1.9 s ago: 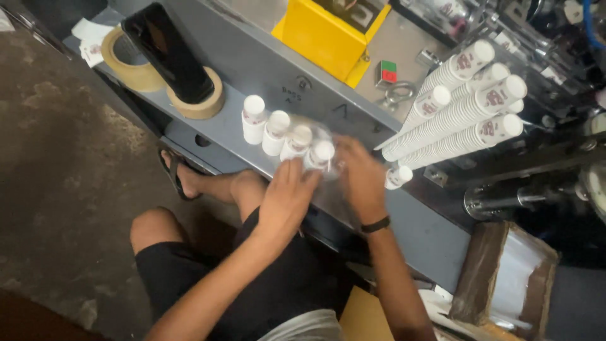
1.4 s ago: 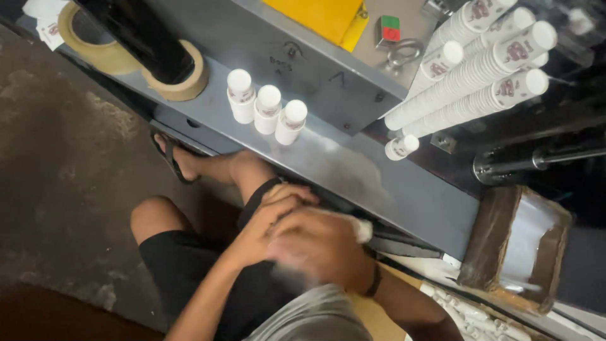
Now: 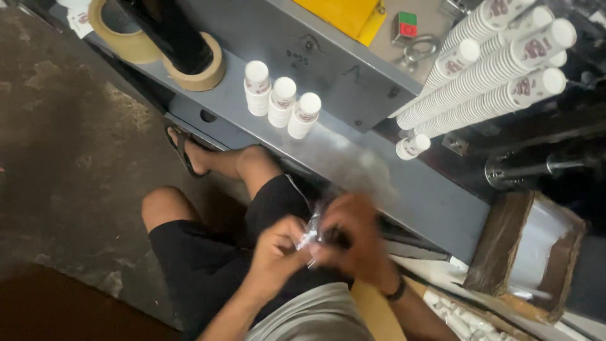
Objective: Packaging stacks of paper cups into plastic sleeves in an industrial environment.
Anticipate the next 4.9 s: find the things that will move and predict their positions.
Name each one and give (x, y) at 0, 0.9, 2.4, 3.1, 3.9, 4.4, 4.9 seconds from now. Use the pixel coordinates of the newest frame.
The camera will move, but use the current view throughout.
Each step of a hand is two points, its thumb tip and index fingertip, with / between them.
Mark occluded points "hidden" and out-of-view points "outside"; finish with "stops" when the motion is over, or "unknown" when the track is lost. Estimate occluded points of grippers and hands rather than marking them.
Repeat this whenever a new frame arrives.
long stack of paper cups: hidden hidden outside (316, 199) (460, 149) outside (540, 108)
tiny stack of paper cups: (413, 146) (413, 146) (413, 146) (413, 146) (405, 156) hidden hidden
clear plastic sleeve: (311, 233) (305, 80) hidden hidden hidden hidden hidden
left hand: (315, 250)/(304, 250) (295, 145)/(304, 127) (361, 292)/(361, 261) (291, 223)/(239, 132) (371, 213)/(370, 198) (380, 212)/(373, 195) (356, 184)/(347, 150)
right hand: (323, 228)/(338, 210) (325, 105)/(319, 92) outside (412, 238)/(416, 186) (412, 162)/(425, 159) (589, 93)/outside (496, 123)/(522, 77)

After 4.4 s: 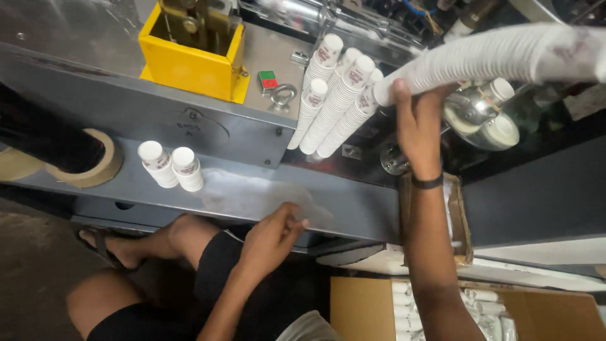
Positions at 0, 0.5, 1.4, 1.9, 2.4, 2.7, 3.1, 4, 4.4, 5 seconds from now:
long stack of paper cups: (492, 55) (372, 107) (199, 121) (249, 134) (253, 126) (270, 130) (258, 126) (267, 166) hidden hidden
short stack of paper cups: hidden hidden hidden hidden (209, 183) (209, 187) (210, 188) (221, 176) stops
left hand: (306, 223)/(296, 211) (281, 207)/(261, 181) (198, 189)/(157, 189) (226, 195)/(191, 188) (231, 191)/(195, 192) (231, 194)/(202, 186) (226, 193)/(194, 188) (251, 199)/(224, 190) (276, 209)/(250, 196) (279, 209)/(257, 205)
right hand: (397, 88)/(417, 70) (345, 127)/(353, 90) (182, 170)/(175, 125) (206, 193)/(190, 166) (224, 169)/(221, 133) (214, 189)/(201, 174) (211, 184)/(202, 162) (249, 197)/(243, 160) (258, 205)/(260, 170) (288, 189)/(292, 164)

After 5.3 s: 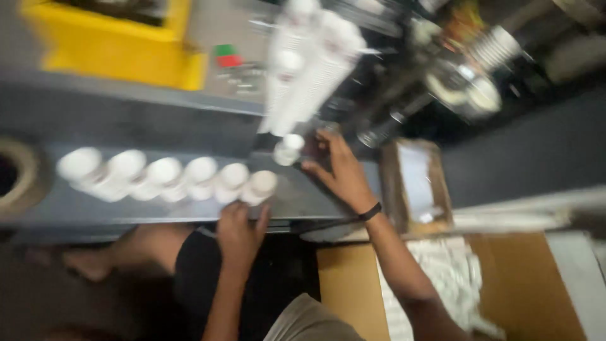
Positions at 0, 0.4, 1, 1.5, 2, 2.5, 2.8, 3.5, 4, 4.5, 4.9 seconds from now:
short stack of paper cups: (259, 188) (259, 188) (259, 188) (259, 188) (259, 188) (259, 188) (259, 188) (259, 188) (259, 188) (263, 179) (294, 232)
bunch of clear plastic sleeves: hidden (430, 172) (429, 177) (439, 183) (415, 187) (355, 231) (299, 254) (266, 272) (284, 273) (306, 220) (271, 301)
clear plastic sleeve: hidden hidden hidden hidden hidden hidden hidden outside (189, 273) (271, 190) (285, 244)
left hand: (266, 208)/(248, 205) (274, 207)/(255, 201) (275, 213)/(261, 207) (281, 216)/(270, 213) (410, 180)/(415, 184) (342, 231)/(344, 221) (282, 267)/(278, 261) outside (233, 283)/(237, 281) (262, 222)/(263, 201) (251, 266)/(246, 248)
right hand: (312, 160)/(324, 133) (427, 184)/(429, 179) (431, 185)/(432, 181) (453, 175)/(453, 171) (433, 207)/(426, 191) (365, 215)/(372, 203) (284, 308)/(267, 243) (274, 281)/(254, 272) (262, 300)/(256, 296) (293, 183)/(282, 172) (275, 281)/(265, 278)

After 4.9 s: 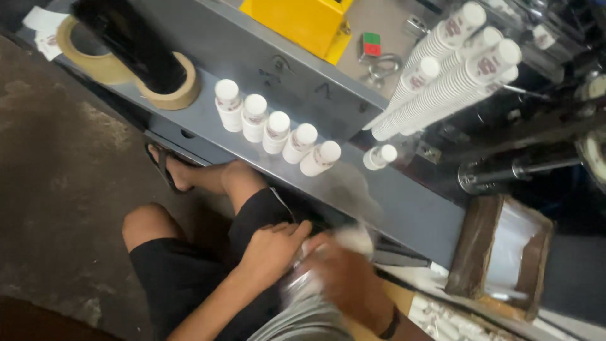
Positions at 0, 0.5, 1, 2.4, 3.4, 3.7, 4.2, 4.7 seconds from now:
short stack of paper cups: (320, 158) (320, 158) (320, 158) (320, 158) (307, 248) (280, 282) hidden hidden
short stack of paper cups: (346, 242) (303, 276) hidden hidden hidden hidden hidden hidden
bunch of clear plastic sleeves: (303, 282) (328, 284) (346, 280) (300, 268) (329, 260) (314, 263) (331, 277) (330, 253)
clear plastic sleeve: (336, 243) (309, 263) hidden hidden hidden hidden hidden hidden
clear plastic sleeve: hidden hidden hidden (287, 214) (299, 239) (282, 272) hidden hidden
left hand: (299, 247)/(302, 230) (314, 262)/(310, 238) (312, 264)/(328, 266) (293, 247)/(293, 242) (289, 257)/(295, 236) (278, 255)/(282, 247) (313, 267)/(325, 264) (198, 266)/(207, 267)
right hand: (313, 269)/(307, 261) (314, 267)/(314, 245) (356, 281)/(334, 244) (308, 254)/(307, 246) (302, 257)/(302, 227) (313, 264)/(300, 237) (338, 285)/(320, 246) (335, 252)/(330, 237)

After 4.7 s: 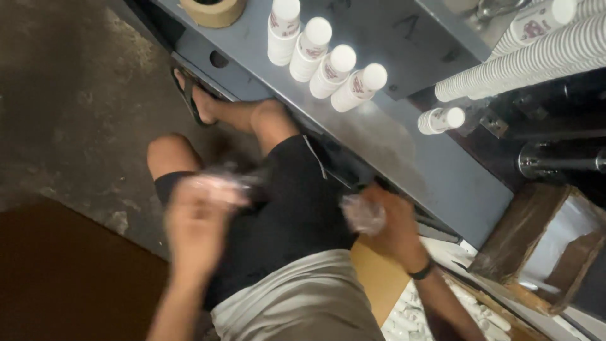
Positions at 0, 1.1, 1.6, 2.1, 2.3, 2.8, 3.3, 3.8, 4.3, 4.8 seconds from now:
short stack of paper cups: (359, 87) (383, 96) (362, 101) (318, 175) (295, 213) (383, 260) hidden hidden hidden hidden
bunch of clear plastic sleeves: (363, 214) hidden hidden (297, 241) (343, 217) (401, 213) (320, 226) (340, 238) (373, 199) (359, 181)
clear plastic sleeve: (230, 185) (359, 81) (365, 95) (284, 203) (306, 195) (379, 256) hidden hidden hidden hidden
left hand: (226, 199)/(234, 202) (357, 130)/(367, 117) (334, 134)/(348, 120) (306, 212)/(316, 185) (309, 200)/(318, 175) (311, 215)/(314, 212) (309, 217)/(303, 218) (309, 228)/(297, 224) (314, 197)/(302, 196) (301, 193)/(290, 181)
right hand: (368, 215)/(366, 198) (396, 113)/(401, 83) (371, 129)/(375, 108) (285, 227)/(287, 215) (322, 205)/(325, 183) (393, 227)/(390, 179) (318, 234)/(332, 213) (314, 240)/(312, 232) (325, 197)/(331, 197) (324, 182)/(330, 189)

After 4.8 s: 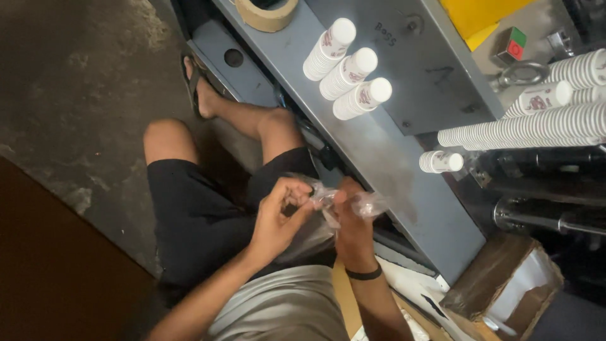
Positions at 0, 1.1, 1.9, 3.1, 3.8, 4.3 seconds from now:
short stack of paper cups: (362, 99) (394, 105) (325, 211) hidden hidden hidden
bunch of clear plastic sleeves: (367, 205) hidden hidden (381, 265) (335, 244) (339, 256)
clear plastic sleeve: (317, 197) (397, 63) (333, 196) hidden hidden hidden
clear plastic sleeve: hidden hidden hidden hidden (354, 200) (325, 196)
left hand: (313, 206)/(306, 192) (373, 128)/(390, 115) (334, 200)/(339, 174) (365, 259)/(367, 262) (333, 231)/(321, 234) (329, 234)/(319, 228)
right hand: (336, 199)/(338, 207) (408, 117)/(416, 99) (354, 190)/(354, 174) (383, 273)/(386, 232) (315, 255)/(335, 223) (326, 243)/(335, 230)

